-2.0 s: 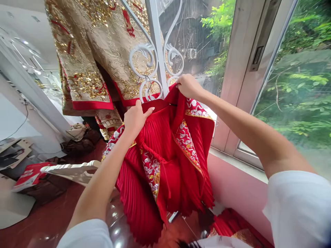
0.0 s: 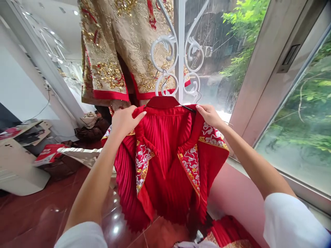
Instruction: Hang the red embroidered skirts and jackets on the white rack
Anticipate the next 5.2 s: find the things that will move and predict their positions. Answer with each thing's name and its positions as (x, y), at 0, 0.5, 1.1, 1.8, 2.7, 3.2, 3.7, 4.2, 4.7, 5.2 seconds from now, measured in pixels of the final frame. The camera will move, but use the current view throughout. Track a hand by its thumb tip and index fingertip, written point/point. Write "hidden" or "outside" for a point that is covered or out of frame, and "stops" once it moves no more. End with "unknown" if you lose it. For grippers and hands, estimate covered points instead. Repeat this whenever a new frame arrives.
red pleated embroidered skirt: (164, 162) (167, 161) (164, 158) (160, 157) (165, 148) (164, 147) (162, 147) (165, 149) (167, 150) (168, 157)
left hand: (147, 112)/(141, 109) (145, 108)/(145, 114) (157, 157)/(153, 151) (175, 180)/(180, 187) (172, 168)/(173, 169) (166, 173)/(168, 181) (169, 173)/(160, 174) (123, 192)/(127, 182) (155, 174)/(158, 171) (141, 159)/(138, 156)
right hand: (194, 104)/(202, 113) (190, 108)/(188, 104) (175, 153)/(180, 148) (175, 168)/(174, 173) (177, 180)/(180, 184) (174, 181)/(176, 186) (173, 178)/(178, 183) (174, 177)/(181, 182) (194, 161)/(193, 166) (194, 141)/(192, 139)

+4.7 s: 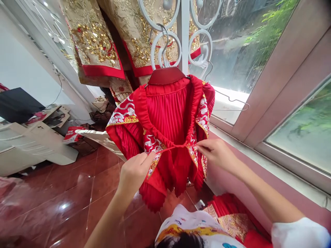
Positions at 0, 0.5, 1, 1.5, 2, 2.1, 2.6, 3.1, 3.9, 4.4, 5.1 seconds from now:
red pleated embroidered skirt: (167, 134) (169, 141) (171, 144) (170, 147) stops
left hand: (154, 158)/(157, 154) (141, 143)/(137, 139) (172, 128)/(175, 130) (174, 117)/(173, 114) (150, 120)/(154, 120) (153, 113)/(156, 112) (179, 113)/(179, 114) (178, 115)/(179, 115) (164, 113)/(160, 114) (159, 116)/(154, 119) (148, 106)/(141, 87)
right hand: (196, 146)/(196, 151) (199, 125)/(197, 123) (186, 120)/(184, 121) (189, 121)/(194, 123) (199, 121)/(208, 122) (200, 130)/(200, 131) (178, 110)/(174, 114) (181, 111)/(178, 114) (189, 108)/(194, 112) (192, 111)/(197, 113) (203, 91)/(203, 77)

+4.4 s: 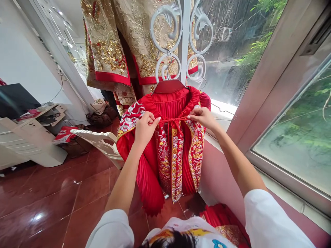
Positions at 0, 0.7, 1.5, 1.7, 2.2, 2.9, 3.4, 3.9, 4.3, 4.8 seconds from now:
red pleated embroidered skirt: (165, 146) (165, 149) (170, 152) (168, 152) (166, 149) (162, 149) (168, 147) (172, 148) (167, 147) (162, 143)
left hand: (158, 119)/(154, 122) (149, 111)/(145, 94) (144, 89)/(145, 86) (185, 89)/(187, 83) (192, 88)/(189, 94) (145, 91)/(145, 89) (144, 93)/(136, 103) (160, 131)/(163, 130) (173, 145)/(174, 141) (175, 142)/(171, 138)
right hand: (187, 117)/(191, 120) (198, 101)/(198, 90) (208, 87)/(207, 92) (214, 98)/(212, 97) (220, 99)/(221, 107) (203, 95)/(200, 91) (203, 82)/(209, 94) (204, 82)/(201, 95) (178, 127)/(185, 118) (187, 129)/(187, 130)

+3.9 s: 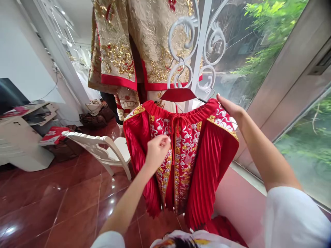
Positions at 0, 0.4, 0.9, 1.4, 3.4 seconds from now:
red pleated embroidered skirt: (178, 158) (173, 157) (168, 152) (171, 150) (170, 154)
left hand: (169, 140)/(170, 139) (179, 154)/(180, 151) (181, 152)/(176, 147) (174, 167)/(176, 170) (175, 166)/(174, 170)
right hand: (216, 92)/(211, 104) (187, 137)/(194, 127) (196, 139)/(195, 139) (200, 140)/(203, 134) (188, 118)/(188, 124)

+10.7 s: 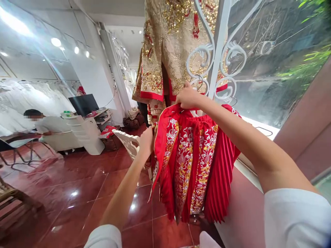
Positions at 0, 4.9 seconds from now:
red embroidered jacket: (164, 148) (179, 145)
right hand: (178, 104)/(179, 107) (308, 154)/(292, 144)

